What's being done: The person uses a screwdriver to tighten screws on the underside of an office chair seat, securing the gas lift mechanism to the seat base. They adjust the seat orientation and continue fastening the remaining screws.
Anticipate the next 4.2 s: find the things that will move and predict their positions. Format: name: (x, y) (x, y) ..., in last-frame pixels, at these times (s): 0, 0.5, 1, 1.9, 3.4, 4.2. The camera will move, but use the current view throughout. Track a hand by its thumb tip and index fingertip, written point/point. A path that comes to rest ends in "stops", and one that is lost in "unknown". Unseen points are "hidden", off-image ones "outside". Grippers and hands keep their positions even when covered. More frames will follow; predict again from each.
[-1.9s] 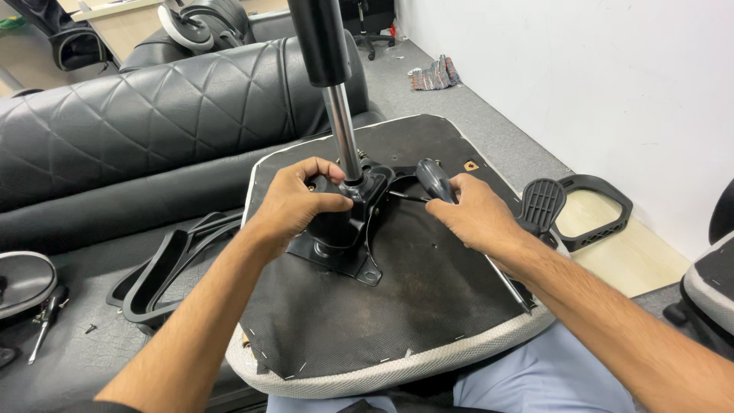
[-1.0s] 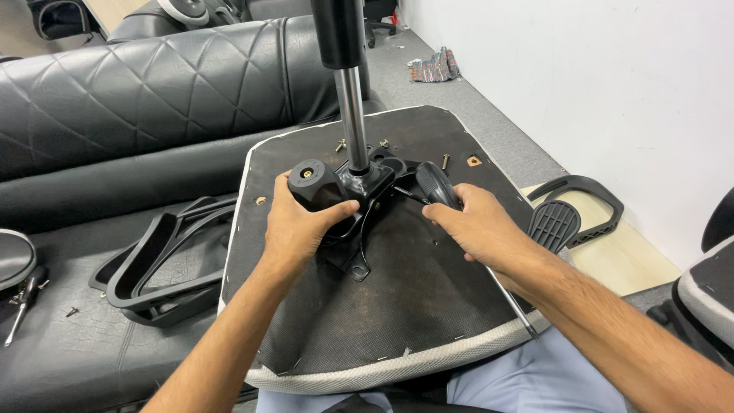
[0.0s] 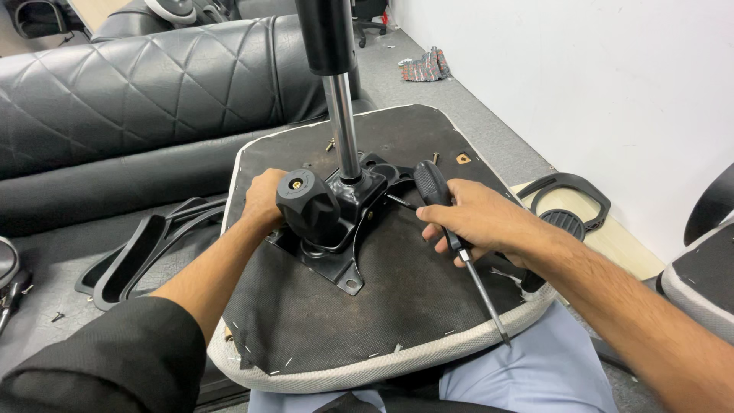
black-handled screwdriver: (447, 224) (426, 170) (428, 195) (409, 215) (403, 160) (401, 159)
left hand: (302, 187)/(296, 193) (299, 160)/(301, 168) (343, 228)/(287, 193) (316, 212)/(288, 169) (320, 180)/(298, 150) (324, 178)/(299, 151)
right hand: (418, 210)/(435, 219) (416, 190)/(425, 186) (418, 218)/(421, 216) (388, 225)/(390, 220) (391, 175)/(410, 180) (390, 176)/(411, 179)

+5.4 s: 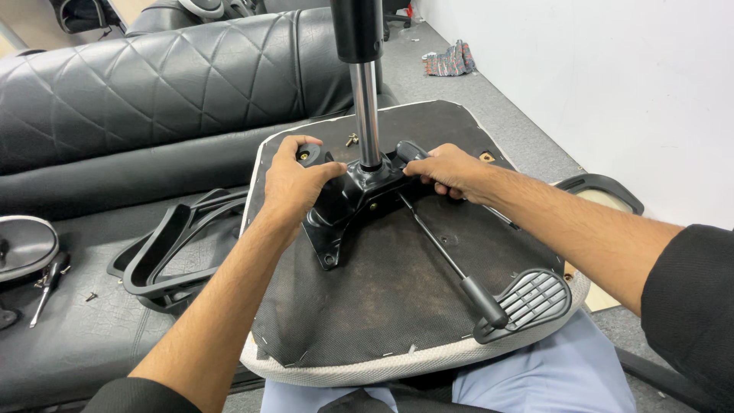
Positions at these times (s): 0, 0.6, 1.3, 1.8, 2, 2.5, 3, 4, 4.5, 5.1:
black chair tilt mechanism with gas lift and base: (370, 171) (369, 169) (369, 172) (370, 171) (370, 171) (371, 170) (371, 174) (379, 164) (387, 124) (399, 97)
black-handled screwdriver: (417, 157) (416, 156) (419, 160) (418, 159) (418, 157) (421, 168) (424, 171) (432, 166) (449, 109) (442, 76)
left hand: (342, 173)/(317, 145) (341, 173)/(315, 145) (340, 172)/(315, 145) (341, 171)/(316, 145) (341, 172)/(315, 145) (344, 171)/(318, 143) (387, 97)/(337, 62) (383, 33)/(375, 58) (314, 0)/(314, 23) outside/(298, 21)
right hand: (407, 170)/(423, 180) (406, 170)/(424, 180) (407, 174)/(417, 180) (407, 174)/(417, 180) (409, 174)/(415, 177) (407, 184)/(414, 190) (407, 191)/(419, 194) (415, 183)/(428, 172) (424, 130)/(446, 99) (425, 96)/(446, 62)

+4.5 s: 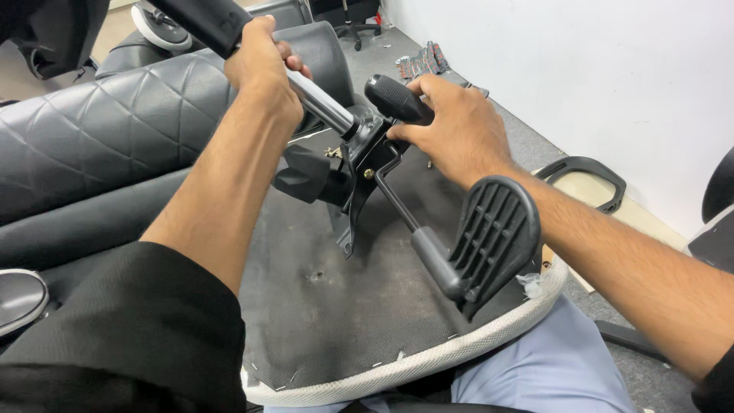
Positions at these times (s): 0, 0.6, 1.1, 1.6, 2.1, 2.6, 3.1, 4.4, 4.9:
black chair tilt mechanism with gas lift and base: (354, 130) (362, 102) (338, 126) (343, 153) (305, 127) (307, 128) (304, 137) (303, 134) (306, 130)
black-handled screwdriver: (411, 108) (397, 77) (352, 109) (320, 133) (334, 155) (342, 154) (356, 169) (425, 216) (425, 218)
left hand: (266, 18)/(270, 41) (246, 20)/(254, 40) (241, 76)/(233, 96) (239, 114)/(232, 136) (226, 137)/(221, 160) (249, 130)/(275, 150) (301, 164)/(321, 163) (293, 157)/(322, 156) (302, 167)/(319, 164)
right hand: (389, 132)/(406, 99) (384, 98)/(398, 64) (351, 121)/(345, 92) (333, 142)/(314, 116) (323, 172)/(314, 145) (333, 166)/(323, 141) (351, 187)/(349, 163) (406, 207)/(413, 186) (405, 198)/(414, 182)

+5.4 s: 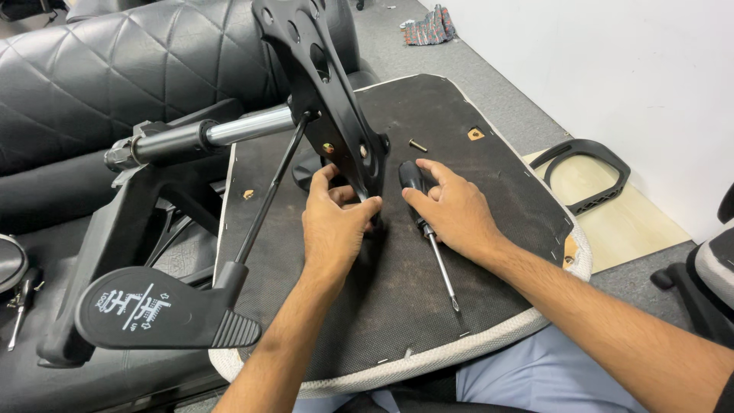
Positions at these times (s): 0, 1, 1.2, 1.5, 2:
black chair tilt mechanism with gas lift and base: (302, 115) (302, 114) (301, 113) (301, 114) (283, 120)
left hand: (376, 200)/(337, 168) (354, 151)/(294, 147) (366, 148)/(287, 128) (355, 151)/(288, 117) (332, 163)/(282, 132)

